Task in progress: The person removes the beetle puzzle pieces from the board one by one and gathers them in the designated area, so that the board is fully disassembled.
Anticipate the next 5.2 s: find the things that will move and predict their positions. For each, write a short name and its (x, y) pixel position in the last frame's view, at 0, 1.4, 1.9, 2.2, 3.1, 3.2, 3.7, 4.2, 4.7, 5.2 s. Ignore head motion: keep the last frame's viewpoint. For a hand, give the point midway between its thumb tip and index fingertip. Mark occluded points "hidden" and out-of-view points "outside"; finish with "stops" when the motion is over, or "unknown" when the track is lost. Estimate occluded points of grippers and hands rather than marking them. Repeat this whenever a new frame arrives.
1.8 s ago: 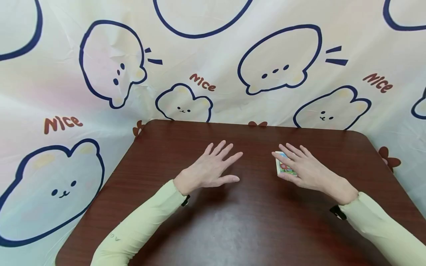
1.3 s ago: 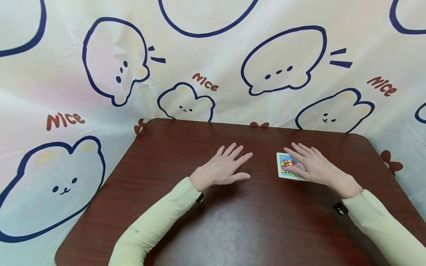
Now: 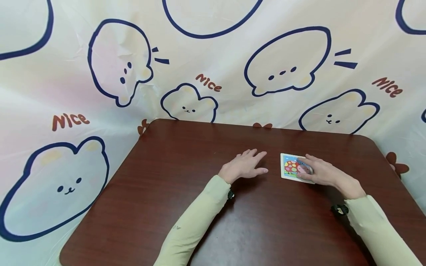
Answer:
wooden beetle puzzle board: (297, 168) (280, 170) (270, 171) (264, 172) (257, 174) stops
blue corner puzzle piece with red and yellow patch: (288, 160) (271, 162) (262, 163) (255, 163) (249, 165) stops
blue edge puzzle piece with side tabs: (295, 160) (279, 162) (270, 163) (263, 163) (257, 165) (257, 165) (257, 165) hidden hidden hidden
left hand: (262, 161) (259, 167) (255, 169) unknown
right hand: (293, 168) (280, 169) (270, 170) (264, 171) (258, 170) (257, 167) (250, 162) (246, 165) stops

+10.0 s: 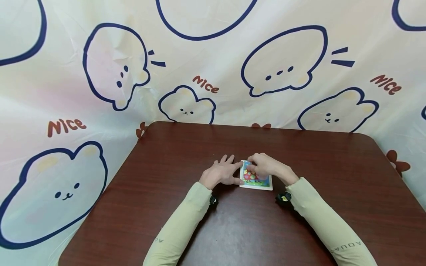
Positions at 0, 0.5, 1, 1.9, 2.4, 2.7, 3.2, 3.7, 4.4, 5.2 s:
blue corner puzzle piece with red and yellow patch: (248, 165) (255, 160) (267, 160) (284, 164) (288, 167) (289, 168) (289, 169) (289, 170) hidden hidden
right hand: (242, 169) (249, 163) (262, 162) (280, 165) (286, 167) (286, 167) (284, 167) (273, 164) (255, 167) (250, 170)

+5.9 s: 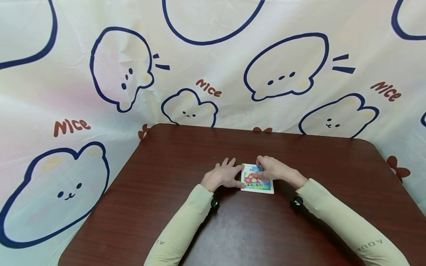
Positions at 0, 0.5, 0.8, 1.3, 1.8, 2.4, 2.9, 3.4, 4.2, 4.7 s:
blue edge puzzle piece with side tabs: (257, 169) (257, 169) (257, 169) (257, 169) (256, 169) (257, 170) (256, 169) (256, 168) (271, 163) (287, 166)
right hand: (251, 172) (250, 172) (250, 171) (250, 171) (252, 172) (252, 174) (252, 173) (252, 172) (267, 166) (284, 165)

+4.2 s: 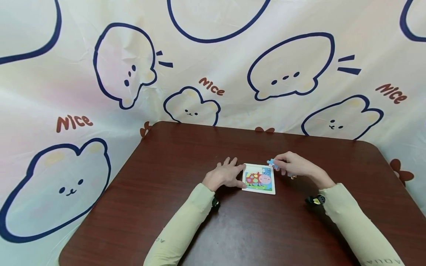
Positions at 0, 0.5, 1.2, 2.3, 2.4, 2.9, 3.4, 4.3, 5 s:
blue edge puzzle piece with side tabs: (273, 163) (289, 167) (303, 172) (305, 175) stops
right hand: (269, 166) (286, 165) (299, 170) (301, 174) (301, 174) (296, 169) (280, 168) (263, 174) (263, 174)

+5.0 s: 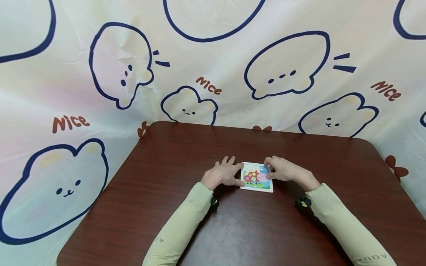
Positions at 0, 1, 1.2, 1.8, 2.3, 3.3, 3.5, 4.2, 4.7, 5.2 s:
blue corner puzzle piece: (265, 169) (265, 169) (265, 169) (265, 168) (265, 169) (294, 163) (300, 162) (317, 172) (318, 175) (319, 175)
right hand: (261, 172) (261, 171) (261, 171) (261, 170) (262, 169) (290, 161) (296, 161) (311, 169) (312, 171) (312, 173)

